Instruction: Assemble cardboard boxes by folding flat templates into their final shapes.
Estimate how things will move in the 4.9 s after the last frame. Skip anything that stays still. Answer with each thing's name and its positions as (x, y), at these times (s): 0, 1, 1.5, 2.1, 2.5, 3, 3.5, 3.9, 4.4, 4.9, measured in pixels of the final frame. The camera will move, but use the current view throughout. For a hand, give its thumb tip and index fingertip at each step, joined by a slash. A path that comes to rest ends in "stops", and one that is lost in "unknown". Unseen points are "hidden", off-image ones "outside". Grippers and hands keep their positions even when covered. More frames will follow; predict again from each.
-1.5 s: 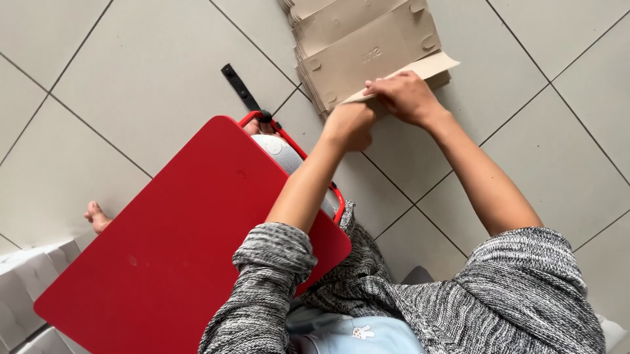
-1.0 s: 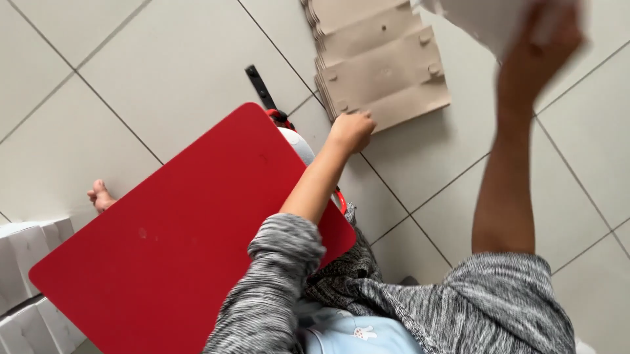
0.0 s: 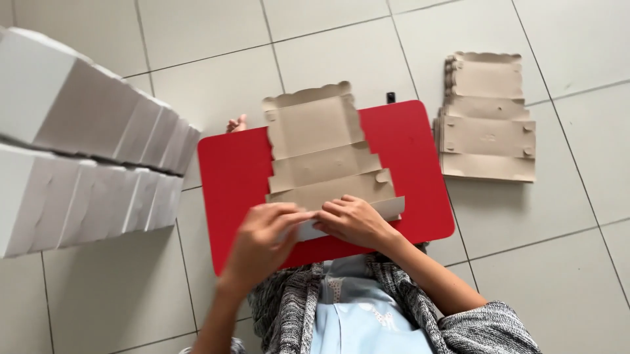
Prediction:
brown and white cardboard box template: (323, 165) (322, 182) (326, 194) (332, 182) (327, 183) (330, 183) (332, 184) (330, 159) (303, 172) (306, 187)
left hand: (300, 226)/(310, 213) (320, 272)/(302, 216) (292, 225)/(279, 211) (295, 173)/(269, 151) (290, 177)/(287, 145) (297, 167)/(287, 144) (301, 158)/(303, 140) (286, 134)/(284, 126) (355, 205)/(342, 164) (341, 192)/(329, 176)
right hand: (315, 226)/(317, 217) (364, 254)/(353, 221) (389, 195)/(387, 188) (351, 175)/(355, 148) (316, 156)/(332, 123) (347, 154)/(352, 132) (349, 153)/(348, 131) (371, 143)/(371, 137) (359, 186)/(355, 183) (358, 188)/(352, 189)

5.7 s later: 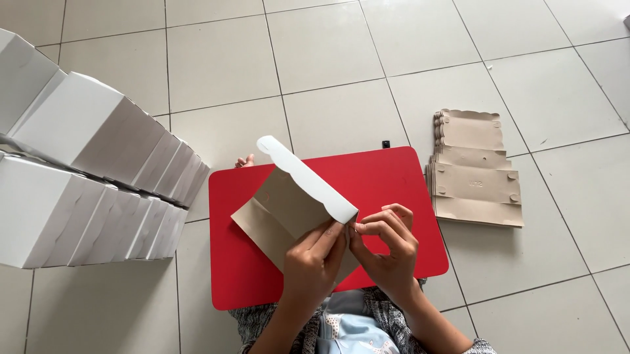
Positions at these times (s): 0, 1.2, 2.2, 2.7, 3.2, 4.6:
brown and white cardboard box template: (298, 211) (308, 193) (341, 214) (335, 213) (323, 207) (312, 198)
left hand: (344, 235)/(343, 219) (348, 219)/(351, 212) (335, 265)/(333, 225) (345, 262)/(345, 235) (345, 262)/(346, 227) (344, 255)/(337, 218)
right hand: (352, 228)/(357, 235) (377, 199)/(385, 188) (361, 238)/(358, 234) (346, 243)/(349, 244) (343, 237)/(342, 237) (373, 191)/(381, 168)

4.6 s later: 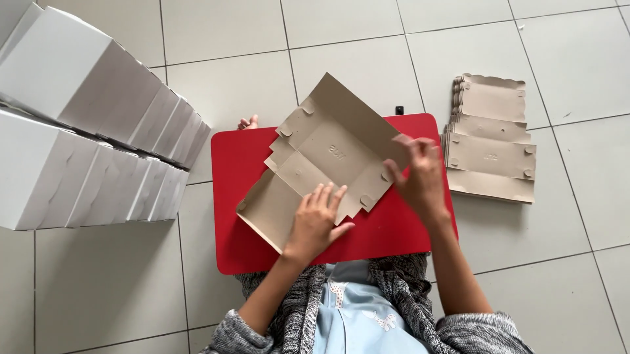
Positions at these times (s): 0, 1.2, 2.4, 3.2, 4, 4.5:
brown and white cardboard box template: (320, 167) (295, 187) (303, 185) (298, 192) (306, 184) (291, 184)
left hand: (350, 228)/(345, 189) (333, 208)/(334, 219) (340, 219)/(337, 223) (338, 221)/(339, 212) (336, 226)/(339, 207) (329, 215)/(333, 207)
right hand: (386, 163)/(397, 139) (335, 224)/(338, 203) (351, 222)/(355, 232) (343, 224)/(348, 222) (352, 205)/(360, 206) (340, 218)/(343, 219)

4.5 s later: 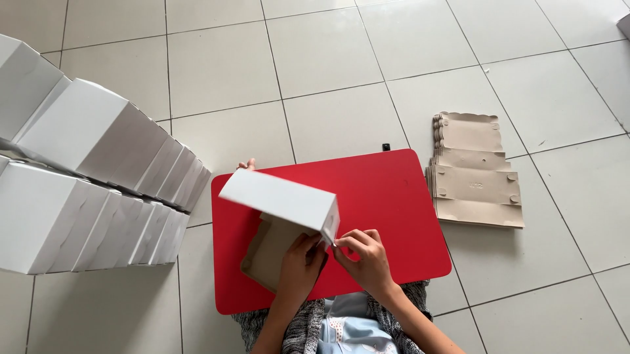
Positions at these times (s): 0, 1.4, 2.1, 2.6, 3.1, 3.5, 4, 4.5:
brown and white cardboard box template: (285, 216) (287, 220) (323, 222) (327, 222) (328, 217) (327, 221) (324, 225) (322, 227)
left hand: (323, 245)/(327, 237) (327, 255)/(328, 248) (351, 291)/(364, 242) (352, 247)/(347, 251) (295, 193)/(324, 205) (332, 218)/(335, 218) (330, 227)/(337, 227) (329, 222)/(336, 224)
right hand: (333, 246)/(336, 247) (328, 263)/(339, 253) (387, 240)/(363, 199) (378, 215)/(375, 192) (361, 220)/(361, 200) (367, 220)/(354, 195) (330, 224)/(337, 206) (337, 215)/(337, 212)

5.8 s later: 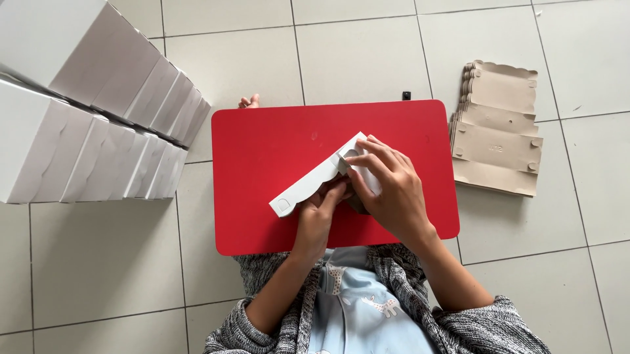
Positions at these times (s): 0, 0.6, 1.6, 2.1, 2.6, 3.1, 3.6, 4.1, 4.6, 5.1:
brown and white cardboard box template: (335, 177) (334, 168) (338, 171) (335, 163) (332, 166) (328, 156) (338, 169) (360, 202) (345, 189) (343, 187)
left hand: (345, 186)/(350, 177) (358, 200)/(346, 173) (369, 179)/(363, 177) (363, 179)/(354, 168) (358, 186)/(351, 176) (336, 176)/(342, 161) (250, 173)/(243, 142) (343, 185)/(333, 149) (328, 183)/(315, 141) (342, 187)/(312, 136)
right hand: (350, 169)/(347, 162) (352, 178)/(348, 153) (375, 189)/(380, 187) (374, 177)/(378, 184) (365, 183)/(372, 187) (352, 197)/(359, 185) (397, 145)/(393, 138) (366, 161)/(368, 148) (355, 240)/(347, 197) (348, 246)/(347, 175)

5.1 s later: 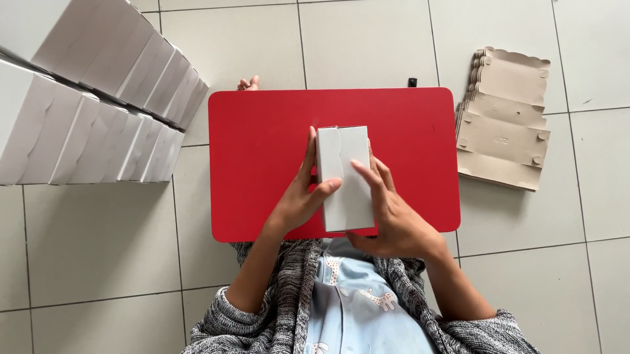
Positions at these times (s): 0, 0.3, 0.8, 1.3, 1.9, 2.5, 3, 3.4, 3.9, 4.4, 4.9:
brown and white cardboard box template: (345, 178) (338, 163) (287, 130) outside outside outside hidden hidden hidden hidden hidden
brown and white cardboard box template: (506, 118) (506, 118) (506, 118) (506, 118) (506, 118) (506, 118) (506, 118) (506, 118) (506, 118) (506, 118) (516, 103)
left hand: (343, 178)/(314, 124) (355, 204)/(337, 134) (281, 180)/(237, 146) outside outside (217, 147)/(168, 137) (453, 170)/(461, 153) (451, 167)/(457, 164) (463, 160)/(468, 153) (455, 175)/(459, 165) (459, 176)/(449, 174)
right hand: (347, 239)/(349, 166) (357, 180)/(397, 130) (338, 138)/(331, 124) outside outside/(21, 67) (299, 73)/(296, 46) (490, 169)/(504, 159) (476, 182)/(484, 160) (474, 182)/(483, 161) (476, 171)/(482, 156) (525, 158)/(521, 155)

